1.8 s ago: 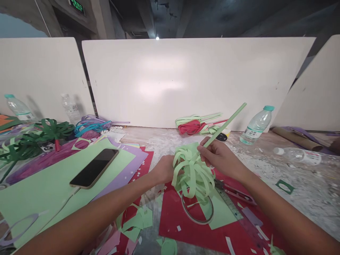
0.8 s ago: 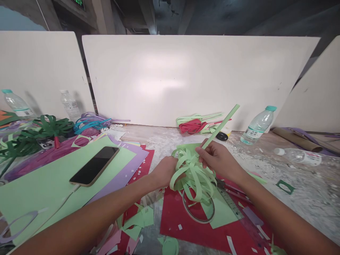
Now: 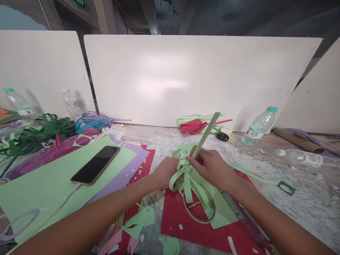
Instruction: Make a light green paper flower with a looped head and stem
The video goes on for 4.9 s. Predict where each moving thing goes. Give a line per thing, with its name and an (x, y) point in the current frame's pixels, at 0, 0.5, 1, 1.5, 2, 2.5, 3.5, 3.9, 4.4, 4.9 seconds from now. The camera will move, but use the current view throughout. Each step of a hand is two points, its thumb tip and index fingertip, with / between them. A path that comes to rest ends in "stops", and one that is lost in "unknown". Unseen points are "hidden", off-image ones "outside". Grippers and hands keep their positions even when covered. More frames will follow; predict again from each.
light green paper flower with looped head and stem: (189, 174) (187, 175) (186, 173) (181, 127) (166, 122) (160, 112) (175, 119) (172, 122) (170, 124) (172, 120)
left hand: (179, 177)/(174, 175) (181, 175)/(175, 175) (175, 175)/(181, 162) (174, 133)/(176, 145) (172, 129)/(175, 132) (170, 115)/(173, 119) (189, 140)/(191, 147) (187, 144)/(186, 145) (186, 141)/(188, 145) (186, 140)/(190, 142)
right hand: (188, 157)/(195, 165) (185, 158)/(192, 168) (185, 157)/(192, 167) (193, 149)/(186, 144) (192, 153)/(180, 144) (182, 157)/(179, 169) (189, 152)/(187, 165) (184, 154)/(187, 167) (188, 152)/(184, 165) (186, 153)/(184, 163)

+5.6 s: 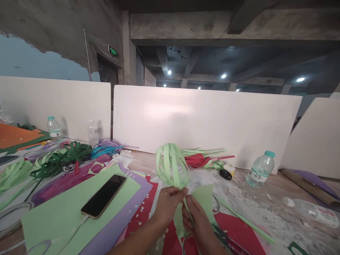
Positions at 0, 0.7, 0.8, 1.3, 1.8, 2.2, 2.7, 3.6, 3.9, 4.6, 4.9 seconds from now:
light green paper flower with looped head and stem: (172, 169) (166, 171) (169, 169) (179, 164) (180, 133) (179, 134) (182, 135) (183, 137) (183, 136) (180, 135) (178, 137)
left hand: (191, 188)/(185, 202) (185, 184)/(186, 187) (187, 184)/(189, 190) (190, 183)/(194, 191) (190, 148)/(192, 151) (187, 146)/(191, 152) (189, 150)/(191, 154) stops
right hand: (187, 195)/(186, 206) (183, 200)/(178, 198) (184, 200)/(179, 202) (192, 190)/(189, 200) (189, 155)/(187, 159) (184, 152)/(184, 158) (187, 155)/(185, 161) (187, 157)/(184, 164) (188, 159)/(186, 165) (187, 157)/(185, 162) (187, 156)/(185, 160)

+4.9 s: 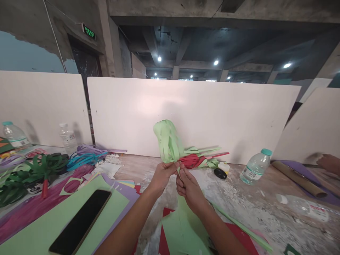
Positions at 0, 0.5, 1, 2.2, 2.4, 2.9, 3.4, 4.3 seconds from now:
right hand: (180, 169)/(177, 171) (181, 173)/(181, 180) (179, 173)/(178, 181) (180, 173)/(178, 181) (180, 172)/(180, 183) (179, 172)/(179, 182) (182, 168)/(179, 179) (181, 178)/(185, 183)

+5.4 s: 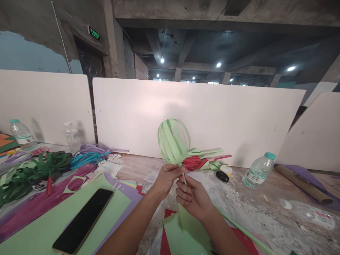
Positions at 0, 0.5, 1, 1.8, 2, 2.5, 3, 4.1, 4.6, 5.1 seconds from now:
light green paper flower with looped head and stem: (174, 144) (164, 144) (161, 145) (169, 148) (171, 149) (172, 149) (173, 146) (176, 148) (175, 147) (186, 151)
left hand: (185, 167)/(185, 174) (177, 160)/(176, 163) (171, 156)/(168, 157) (177, 162)/(177, 160) (177, 161)/(178, 162) (177, 163)/(176, 164) (182, 166)/(183, 174) (182, 168)/(186, 171) (182, 170)/(183, 171) (180, 182)/(180, 183)
right hand: (184, 174)/(183, 182) (180, 175)/(179, 183) (177, 177)/(174, 187) (173, 179)/(174, 182) (173, 179)/(174, 183) (173, 180)/(173, 184) (177, 175)/(175, 179) (179, 175)/(177, 182) (185, 169)/(184, 177) (199, 149)/(199, 146)

